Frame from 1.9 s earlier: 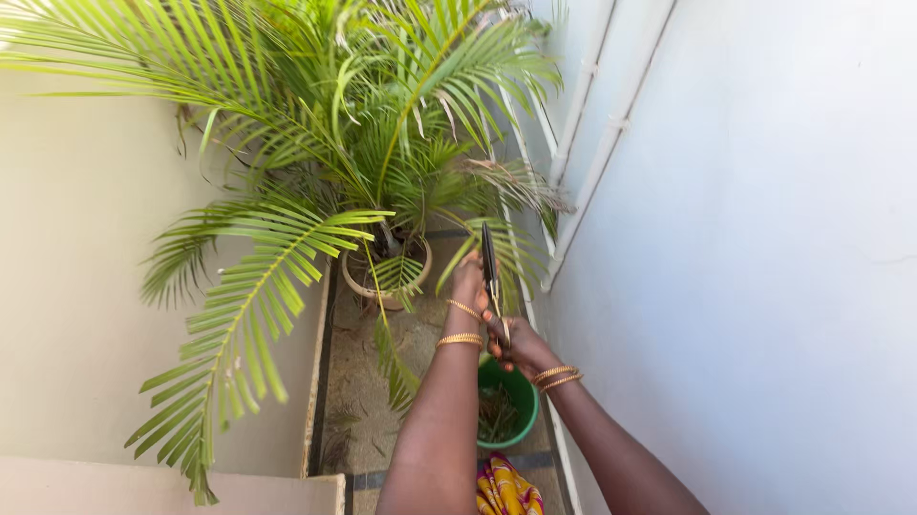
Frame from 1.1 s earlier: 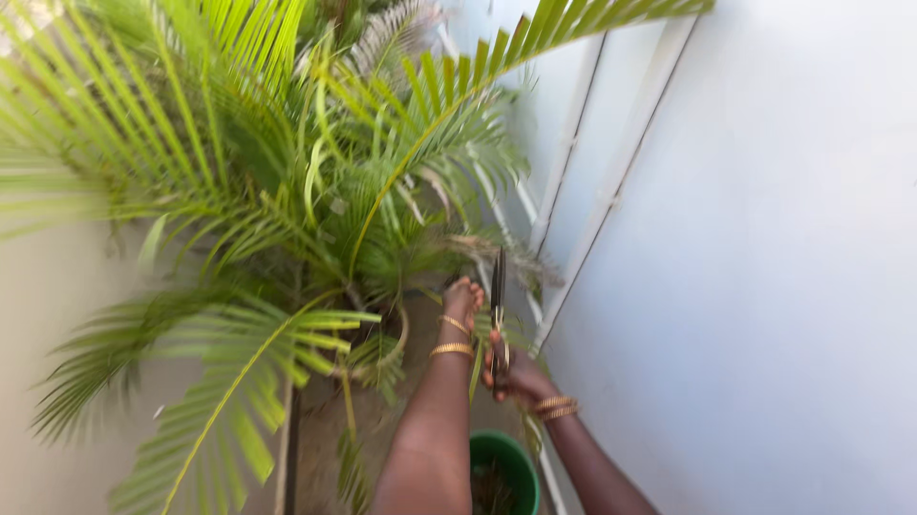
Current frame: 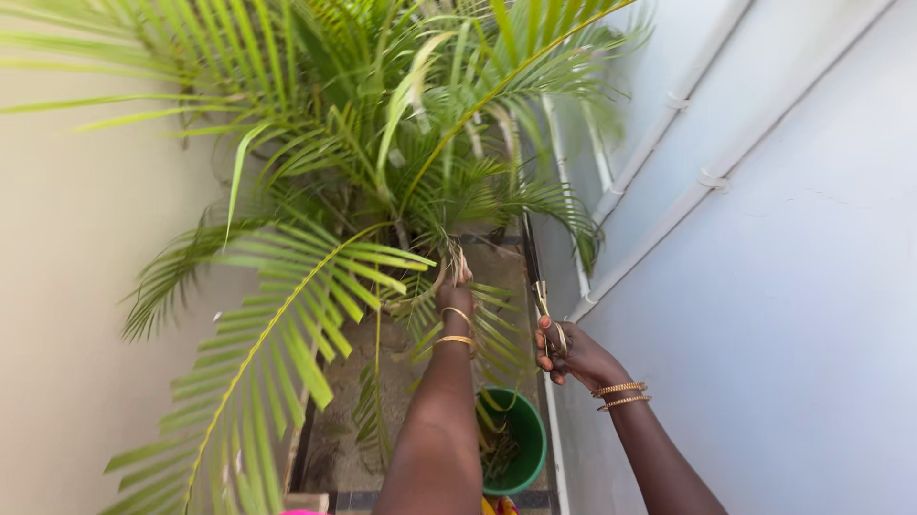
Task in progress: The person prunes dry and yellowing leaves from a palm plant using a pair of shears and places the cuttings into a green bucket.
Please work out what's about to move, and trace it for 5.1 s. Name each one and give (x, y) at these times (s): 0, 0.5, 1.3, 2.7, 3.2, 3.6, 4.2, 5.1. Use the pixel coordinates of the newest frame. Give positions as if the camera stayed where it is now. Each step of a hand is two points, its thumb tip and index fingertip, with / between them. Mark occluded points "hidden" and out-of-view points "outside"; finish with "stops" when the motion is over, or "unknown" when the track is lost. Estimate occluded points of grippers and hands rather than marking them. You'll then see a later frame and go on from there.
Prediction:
black-bladed shears with brass handles: (539, 289) (488, 317) (446, 303) (388, 252) (392, 254) stops
dry brown palm frond: (457, 266) (377, 328) (326, 267) (311, 266) (311, 261) (308, 257) (310, 262) (309, 250)
left hand: (462, 276)/(464, 273) (386, 316)/(388, 312) (322, 269)/(321, 260) (305, 276)/(312, 269) (302, 275)/(311, 264) (304, 268)/(312, 264) (308, 277)/(316, 269) (314, 263)/(312, 266)
right hand: (544, 313)/(543, 345) (498, 355)/(502, 363) (452, 298)/(448, 331) (386, 251)/(389, 279) (392, 256)/(397, 281) (396, 255)/(398, 279) stops

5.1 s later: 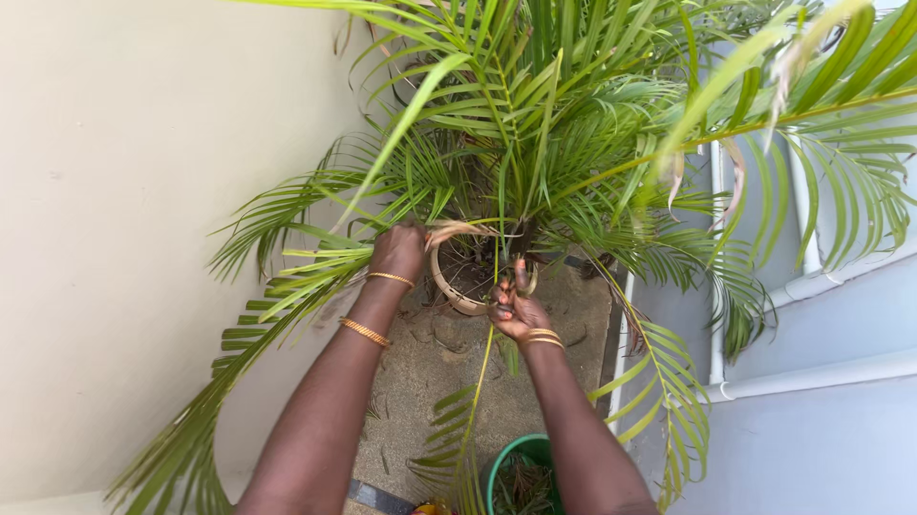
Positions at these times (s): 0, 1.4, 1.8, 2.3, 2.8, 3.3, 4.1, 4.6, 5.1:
black-bladed shears with brass handles: (520, 257) (526, 292) (517, 307) (526, 286) (525, 273) (518, 271) (519, 281) (529, 287) (543, 295)
dry brown palm frond: (444, 232) (448, 268) (448, 267) (453, 265) (449, 277) (435, 258) (436, 313) (440, 289) (410, 288)
left hand: (425, 239)/(420, 241) (413, 268)/(430, 259) (406, 275)/(411, 273) (411, 271)/(418, 271) (405, 277)/(413, 276) (404, 260)/(402, 270) (522, 301)/(523, 289) (516, 266)/(507, 267) (511, 259)/(502, 261)
right hand: (524, 263)/(507, 287) (521, 312)/(534, 335) (524, 323)/(526, 352) (535, 303)/(524, 332) (523, 286)/(520, 313) (507, 285)/(508, 309) (514, 322)/(510, 325) (513, 317)/(511, 323) (542, 312)/(537, 336)

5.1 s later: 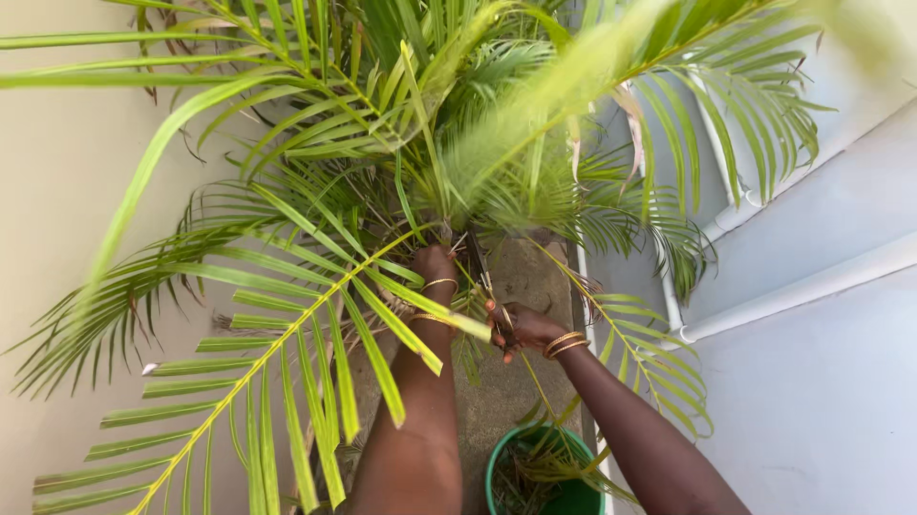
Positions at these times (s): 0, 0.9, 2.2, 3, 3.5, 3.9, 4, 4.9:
black-bladed shears with brass handles: (486, 286) (470, 279) (583, 339) (505, 342) (496, 387) (568, 456) (586, 477) outside
dry brown palm frond: (358, 318) (348, 334) hidden hidden hidden hidden hidden outside
left hand: (452, 254)/(444, 259) (434, 253)/(437, 262) (519, 227)/(505, 236) (423, 269)/(423, 274) (410, 300)/(410, 297) (499, 380)/(496, 358) (500, 385)/(500, 370) outside
right hand: (489, 305)/(493, 329) (468, 308)/(478, 326) (582, 371)/(570, 398) (518, 346)/(516, 386) (515, 393)/(504, 434) (596, 474)/(573, 514) (613, 499)/outside outside

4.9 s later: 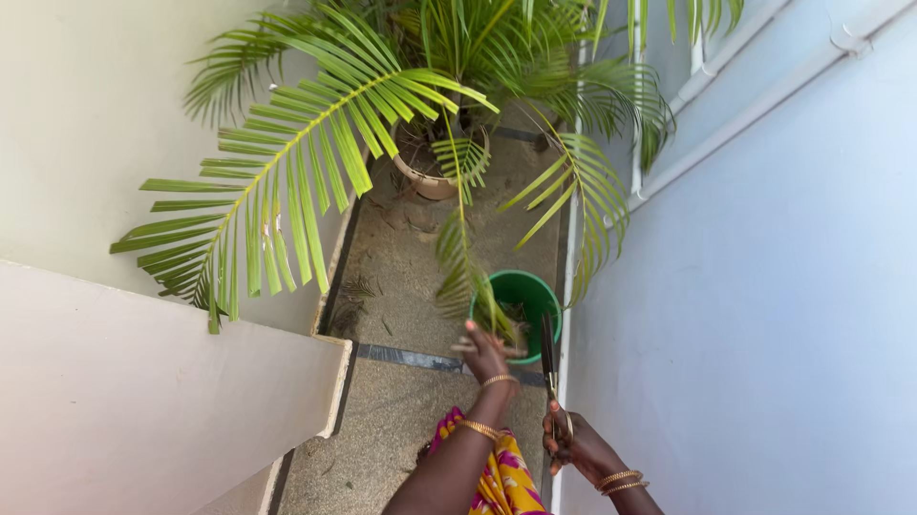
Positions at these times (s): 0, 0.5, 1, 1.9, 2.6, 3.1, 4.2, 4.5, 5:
black-bladed shears with brass handles: (552, 382) (550, 376) (552, 347) (563, 355) (561, 375) (545, 325) (533, 175) (578, 103) outside
dry brown palm frond: (494, 343) (500, 320) (510, 322) (510, 322) (510, 322) hidden hidden hidden hidden
pale dry palm sheath: (484, 348) (515, 307) (538, 293) hidden hidden hidden hidden hidden hidden
left hand: (468, 320)/(490, 338) (511, 314)/(524, 321) (536, 329)/(544, 328) (562, 341)/(548, 317) (526, 348)/(532, 347) (505, 268)/(510, 270) (492, 101)/(488, 75) (542, 20)/(541, 6) outside
right hand: (554, 403)/(548, 432) (546, 395)/(545, 421) (542, 348)/(546, 366) (551, 358)/(559, 376) (547, 383)/(562, 404) (544, 368)/(560, 401) (555, 285)/(538, 331) (577, 211)/(580, 254) (559, 1)/(584, 69)

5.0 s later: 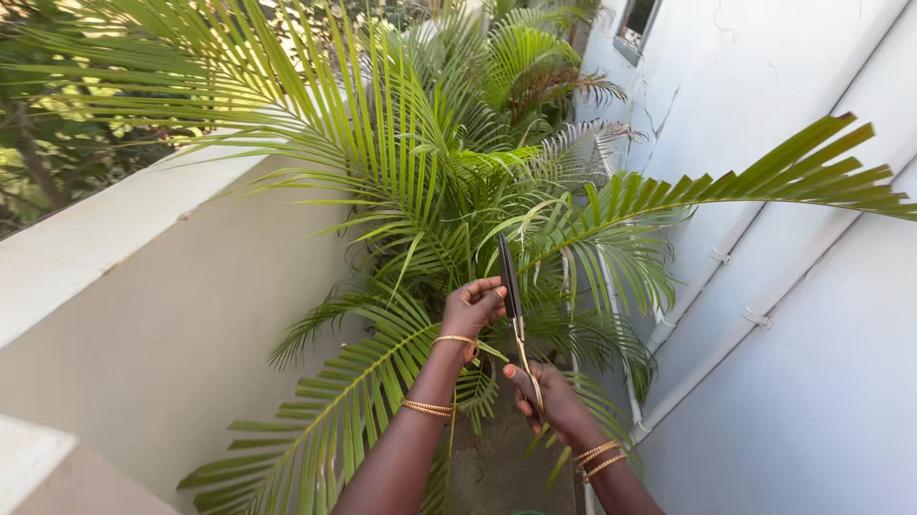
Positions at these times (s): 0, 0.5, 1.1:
black-bladed shears with brass handles: (519, 329) (529, 328) (557, 310)
left hand: (500, 292)/(501, 284) (492, 193)/(483, 192) (528, 203)/(481, 190)
right hand: (508, 370)/(525, 393) (513, 366)/(530, 392) (543, 351)/(555, 374)

